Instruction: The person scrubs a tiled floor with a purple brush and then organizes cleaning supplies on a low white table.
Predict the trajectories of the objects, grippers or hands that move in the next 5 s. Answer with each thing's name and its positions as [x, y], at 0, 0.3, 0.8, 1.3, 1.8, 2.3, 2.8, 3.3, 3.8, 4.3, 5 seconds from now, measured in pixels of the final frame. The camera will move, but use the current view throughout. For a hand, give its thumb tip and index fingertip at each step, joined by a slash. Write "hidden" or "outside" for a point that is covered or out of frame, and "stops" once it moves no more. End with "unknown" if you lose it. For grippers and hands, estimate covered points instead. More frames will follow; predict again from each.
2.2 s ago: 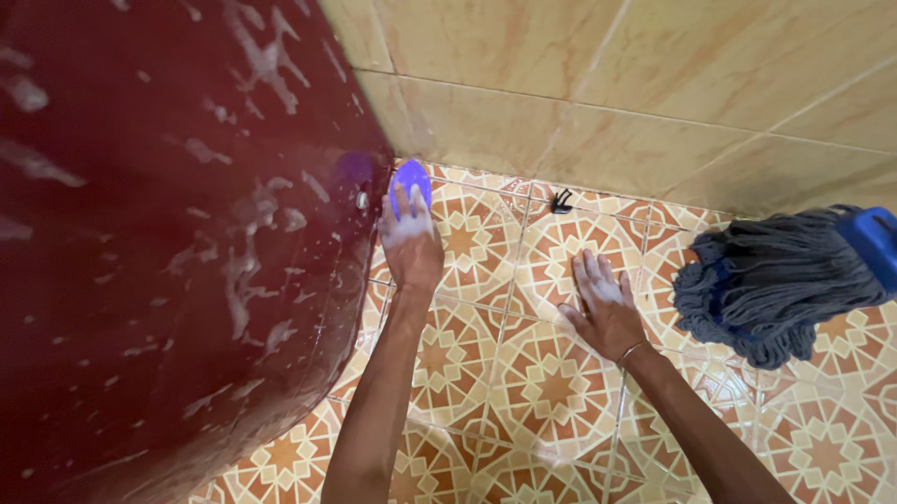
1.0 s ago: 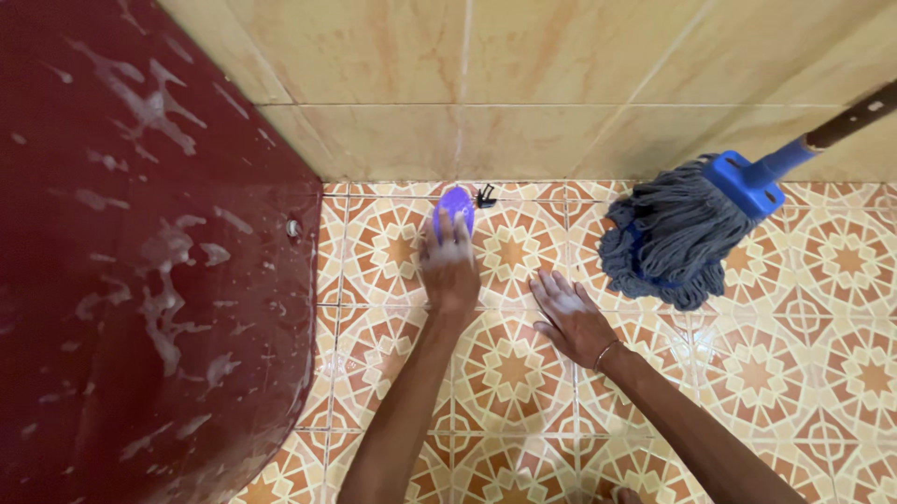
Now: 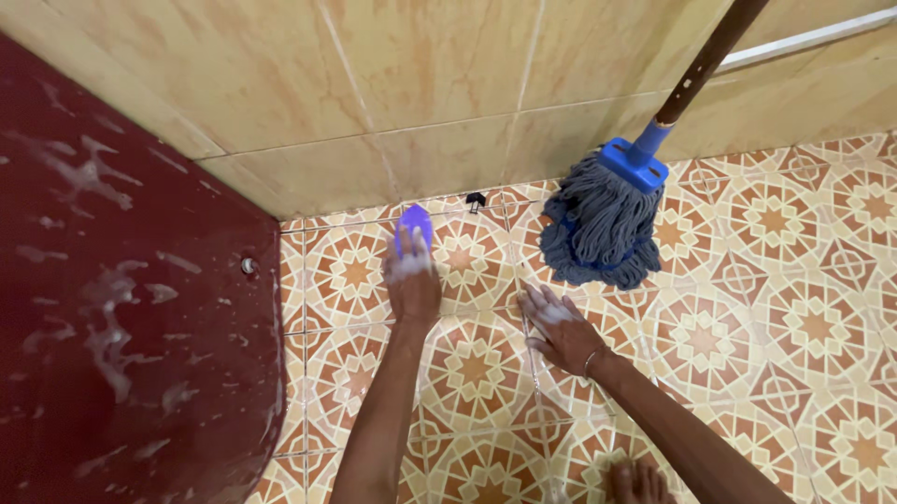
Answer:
purple scrub brush: [413, 232] [434, 226] [425, 221] [404, 235] [397, 232] [379, 219] [390, 214] [397, 215] [392, 216] [396, 216] [420, 203]
left hand: [430, 262]/[415, 228] [444, 258]/[438, 221] [418, 256]/[436, 221] [410, 270]/[410, 232] [413, 268]/[402, 229] [393, 259]/[384, 218] [402, 252]/[398, 218] [404, 253]/[408, 221] [404, 253]/[405, 223] [406, 255]/[406, 221] [430, 243]/[433, 208]
right hand: [529, 343]/[521, 296] [527, 347]/[522, 288] [526, 348]/[518, 281] [520, 342]/[517, 276] [514, 311]/[507, 253] [498, 291]/[500, 237] [498, 294]/[496, 233] [503, 296]/[486, 226] [502, 296]/[482, 223] [499, 297]/[490, 228] [497, 296]/[490, 229]

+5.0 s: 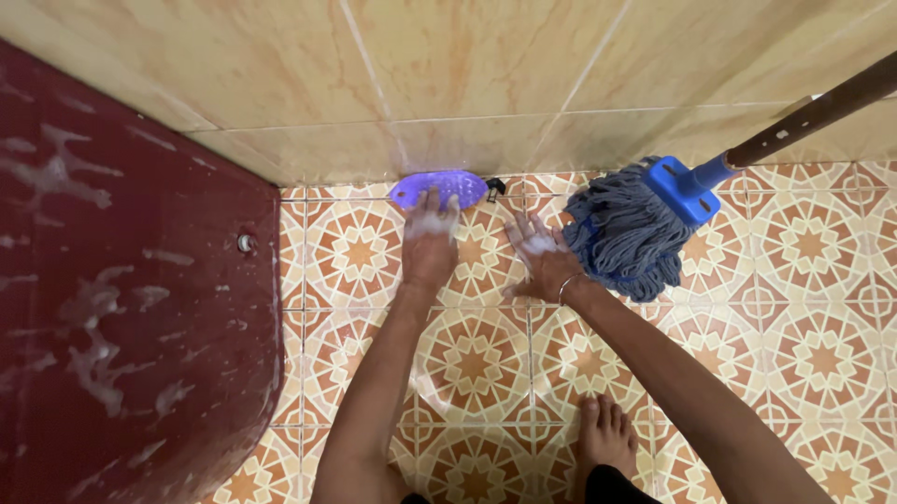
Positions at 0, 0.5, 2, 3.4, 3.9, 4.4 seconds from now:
purple scrub brush: [439, 190] [438, 189] [310, 200] [469, 205] [477, 197] [484, 205]
small black hair clip: [495, 188] [495, 188] [495, 188] [575, 189] [587, 186] [587, 186]
left hand: [444, 234]/[452, 197] [445, 234]/[450, 197] [339, 238]/[321, 205] [480, 245]/[480, 214] [485, 247]/[490, 204] [487, 246]/[500, 211]
right hand: [506, 296]/[508, 224] [504, 293]/[507, 221] [503, 290]/[502, 218] [541, 238]/[555, 192] [542, 247]/[545, 215] [557, 260]/[553, 222]

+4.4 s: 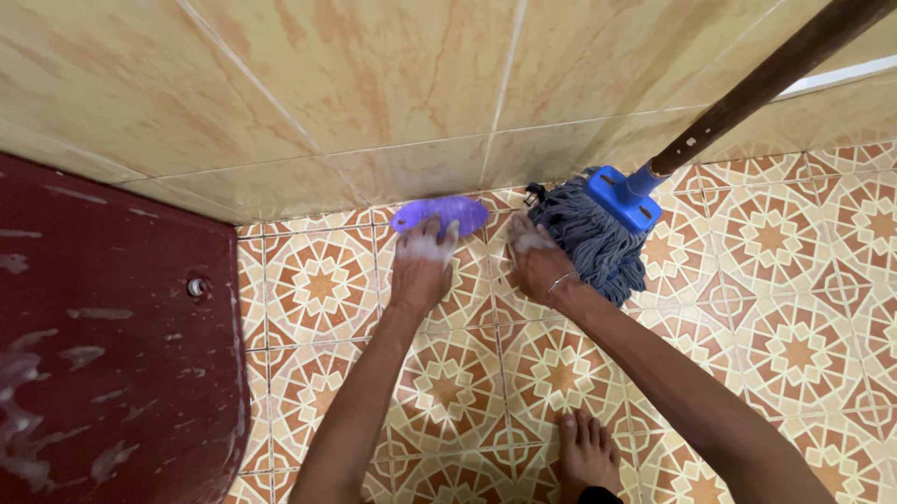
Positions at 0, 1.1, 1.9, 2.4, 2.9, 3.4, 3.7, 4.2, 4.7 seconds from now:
purple scrub brush: [439, 217] [467, 296] [490, 288] [494, 287] [493, 275] [487, 277] [502, 296] [433, 289] [426, 295]
left hand: [446, 258]/[455, 222] [466, 320]/[479, 303] [477, 311]/[497, 290] [478, 309]/[504, 290] [484, 300]/[500, 279] [491, 308]/[494, 274] [510, 328]/[511, 291] [448, 317]/[439, 281] [446, 321]/[429, 287]
right hand: [520, 264]/[512, 227] [546, 290]/[532, 255] [571, 287]/[552, 267] [573, 285]/[553, 264] [570, 284]/[552, 262] [569, 285]/[553, 262] [570, 287]/[555, 264] [566, 290]/[544, 258] [559, 294]/[539, 254]

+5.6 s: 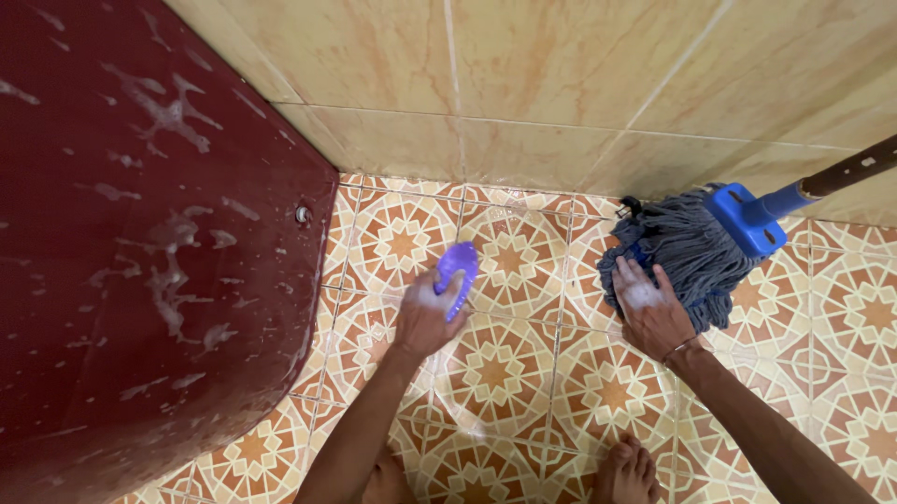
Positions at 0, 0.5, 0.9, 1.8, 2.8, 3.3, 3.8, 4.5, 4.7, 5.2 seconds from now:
purple scrub brush: [455, 277] [426, 264] [381, 271] [373, 254] [439, 260] [450, 230] [453, 208] [365, 227] [396, 235] [523, 266]
left hand: [467, 311]/[461, 270] [445, 293]/[430, 258] [402, 291]/[382, 261] [397, 273]/[370, 244] [455, 286]/[441, 250] [464, 258]/[454, 222] [465, 237]/[459, 201] [387, 255]/[367, 223] [414, 264]/[399, 231] [519, 300]/[529, 270]
right hand: [626, 321]/[615, 272] [620, 319]/[595, 271] [562, 303]/[554, 265] [559, 305]/[553, 267] [555, 308]/[551, 269] [559, 309]/[554, 270] [559, 309]/[555, 270] [562, 307]/[557, 267] [562, 307]/[558, 267] [590, 332]/[585, 294]

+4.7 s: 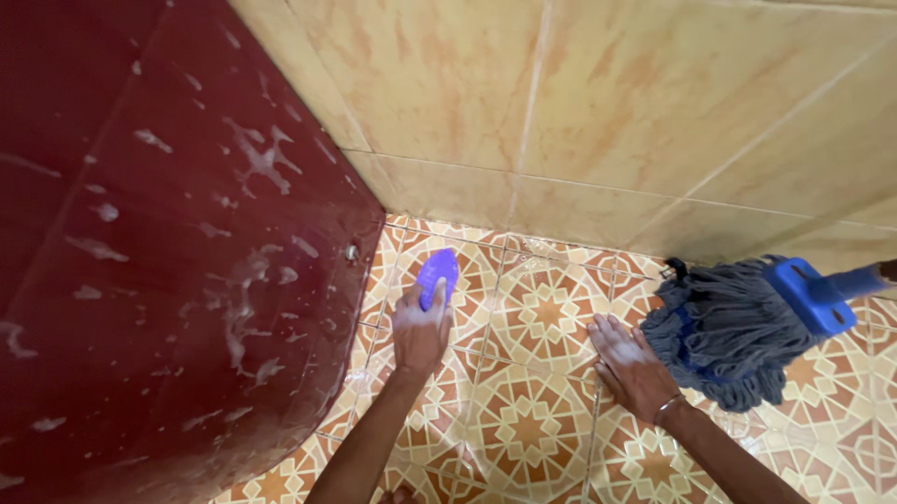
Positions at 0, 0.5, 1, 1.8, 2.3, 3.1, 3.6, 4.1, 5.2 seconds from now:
purple scrub brush: [436, 281] [561, 323] [611, 345] [623, 348] [622, 330] [632, 280] [631, 271] [628, 271] [633, 298]
left hand: [451, 311]/[440, 278] [555, 357]/[567, 328] [594, 375]/[618, 354] [598, 376]/[626, 355] [598, 353]/[624, 339] [607, 304]/[643, 283] [607, 292]/[641, 277] [606, 298]/[638, 276] [604, 327]/[641, 307]
right hand: [596, 366]/[594, 325] [624, 395]/[621, 354] [658, 417]/[663, 380] [660, 419]/[659, 382] [666, 418]/[665, 382] [672, 410]/[673, 375] stops

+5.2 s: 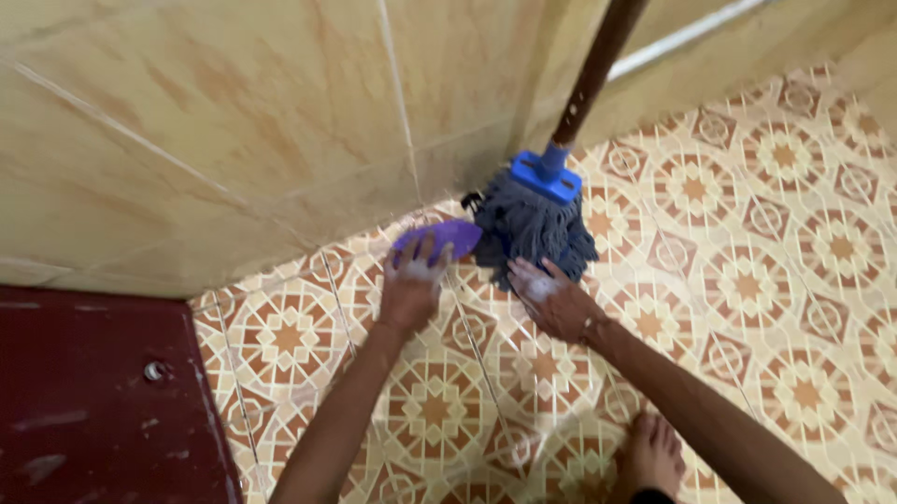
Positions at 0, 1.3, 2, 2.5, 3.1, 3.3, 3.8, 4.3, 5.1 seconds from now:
purple scrub brush: [437, 241] [491, 317] [537, 317] [569, 308] [572, 308] [540, 322] [484, 343] [498, 341] [577, 302]
left hand: [433, 280]/[447, 244] [473, 350]/[494, 323] [518, 347]/[540, 322] [556, 337]/[576, 314] [555, 335]/[577, 311] [526, 355]/[543, 327] [463, 386]/[485, 355] [483, 373]/[502, 347] [560, 333]/[578, 309]
right hand: [528, 308]/[516, 278] [566, 312]/[545, 290] [613, 326]/[588, 285] [631, 318]/[607, 280] [629, 319]/[605, 280] [630, 321]/[601, 280] [587, 312]/[563, 280] [570, 312]/[563, 282] [638, 325]/[628, 289]

